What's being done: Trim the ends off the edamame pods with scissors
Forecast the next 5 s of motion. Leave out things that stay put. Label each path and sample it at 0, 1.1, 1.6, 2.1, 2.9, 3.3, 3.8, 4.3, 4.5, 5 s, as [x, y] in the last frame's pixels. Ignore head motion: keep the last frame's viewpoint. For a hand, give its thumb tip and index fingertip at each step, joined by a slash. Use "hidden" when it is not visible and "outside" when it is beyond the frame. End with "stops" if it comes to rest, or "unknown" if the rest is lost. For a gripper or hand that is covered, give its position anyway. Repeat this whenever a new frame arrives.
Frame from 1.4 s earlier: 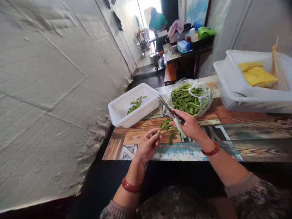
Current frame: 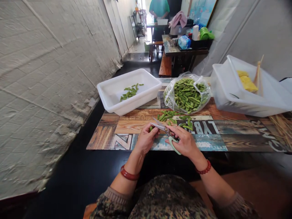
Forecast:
scissors with pale green handles: [168, 131] [171, 127] [168, 129] [185, 124] [174, 128] [169, 131] [168, 131] [174, 127] [181, 125] [180, 123]
left hand: [159, 128]/[158, 127] [157, 127]/[154, 127] [154, 125]/[152, 127] [162, 124]/[161, 127] [162, 124]/[158, 125] [161, 126]/[161, 124] [160, 128]/[161, 126] [158, 126]/[157, 127] [159, 124]/[157, 124] [173, 129]/[175, 129]
right hand: [167, 140]/[166, 127] [169, 136]/[170, 125] [168, 138]/[168, 126] [180, 129]/[183, 119] [172, 134]/[173, 123] [168, 138]/[168, 126] [168, 139]/[167, 127] [171, 134]/[173, 124] [178, 129]/[180, 121] [178, 129]/[180, 121]

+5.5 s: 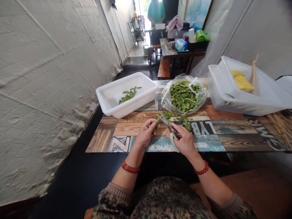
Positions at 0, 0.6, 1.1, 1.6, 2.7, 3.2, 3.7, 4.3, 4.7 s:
scissors with pale green handles: [171, 128] [167, 131] [167, 131] [166, 130] [165, 131] [165, 131] [165, 131] [176, 124] [175, 125]
handful of green edamame pods: [150, 127] [148, 128] [148, 128] [148, 128] [146, 127] [147, 128] [147, 129] [152, 122] [155, 118]
left hand: [158, 122]/[158, 124] [157, 125]/[159, 125] [156, 125]/[158, 126] [155, 125]/[157, 128] [152, 123]/[149, 123] [153, 124]/[151, 124] [152, 123]/[149, 122] [159, 116]/[159, 116] [161, 119]/[160, 119]
right hand: [169, 134]/[169, 124] [166, 139]/[166, 127] [165, 138]/[166, 127] [165, 138]/[165, 127] [164, 138]/[164, 126] [164, 139]/[164, 127] [165, 138]/[164, 127] [174, 130]/[175, 122] [173, 131]/[173, 122]

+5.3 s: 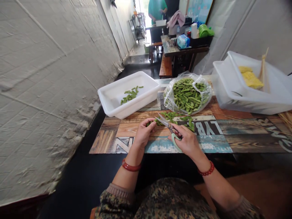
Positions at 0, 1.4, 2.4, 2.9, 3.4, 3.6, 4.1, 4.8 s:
green edamame pod: hidden [156, 135] [156, 135] [156, 135] [156, 135] [156, 135] [159, 133] [152, 124]
left hand: [157, 122]/[156, 121] [157, 123]/[157, 123] [155, 123]/[151, 122] [154, 124]/[151, 122] [151, 123]/[149, 122] [151, 121]/[149, 122] [158, 134]/[160, 135] [156, 126]/[156, 124]

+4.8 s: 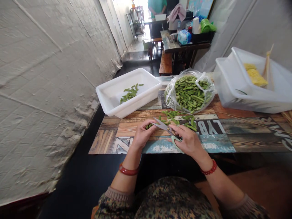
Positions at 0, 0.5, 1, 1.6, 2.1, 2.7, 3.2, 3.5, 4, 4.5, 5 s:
scissors with pale green handles: [170, 131] [169, 132] [167, 131] [170, 129] [168, 131] [168, 131] [173, 127] [173, 126] [182, 122] [179, 123] [179, 125]
handful of green edamame pods: [148, 127] [148, 128] [147, 127] [144, 127] [146, 128] [146, 128] [144, 130] [125, 99] hidden hidden hidden
green edamame pod: hidden hidden hidden hidden hidden hidden hidden hidden hidden [162, 122] [155, 121]
left hand: [157, 126]/[158, 124] [158, 128]/[158, 126] [157, 127]/[158, 128] [152, 124]/[150, 123] [156, 128]/[154, 126] [156, 128]/[154, 127] [148, 123]/[145, 123] [131, 91]/[128, 92] [160, 111]/[161, 111] [163, 124]/[164, 123] [160, 122]/[160, 122]
right hand: [170, 138]/[169, 126] [170, 139]/[167, 127] [170, 139]/[166, 127] [169, 138]/[169, 125] [169, 140]/[166, 127] [169, 139]/[166, 128] [172, 134]/[172, 123] [173, 134]/[173, 123] [179, 129]/[180, 119] [177, 130]/[178, 119] [176, 131]/[177, 121]

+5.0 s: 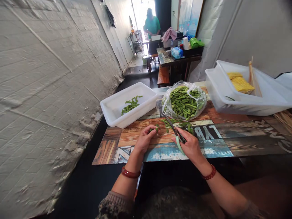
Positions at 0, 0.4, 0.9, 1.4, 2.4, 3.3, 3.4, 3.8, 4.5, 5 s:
scissors with pale green handles: [176, 133] [160, 126] [160, 127] [160, 130] [160, 131] [162, 125] [161, 125] [162, 125] [161, 126] [160, 129]
green edamame pod: [154, 130] [149, 130] [146, 129] [144, 131] [145, 131] [151, 129] [150, 129] [149, 129] [149, 129] [146, 129]
left hand: [158, 131]/[158, 130] [153, 130]/[154, 127] [152, 128]/[150, 128] [151, 129]/[149, 129] [152, 130]/[150, 131] [152, 129]/[152, 126] [151, 128]/[152, 127] [151, 128]/[150, 128] [150, 128]/[151, 127] [150, 128]/[148, 128]
right hand: [174, 139]/[174, 129] [160, 135]/[158, 123] [163, 133]/[159, 124] [162, 137]/[157, 128] [163, 139]/[158, 130] [162, 132]/[160, 123] [162, 132]/[160, 124] [162, 132]/[160, 124] [162, 133]/[160, 124] [162, 137]/[158, 127]

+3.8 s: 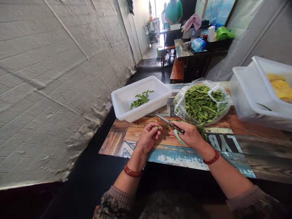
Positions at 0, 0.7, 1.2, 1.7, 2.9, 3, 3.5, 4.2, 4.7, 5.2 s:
left hand: [160, 127]/[158, 126] [159, 127]/[159, 126] [159, 127]/[157, 126] [160, 129]/[156, 127] [157, 131]/[158, 122] [158, 133]/[159, 121] [159, 127]/[160, 125] stops

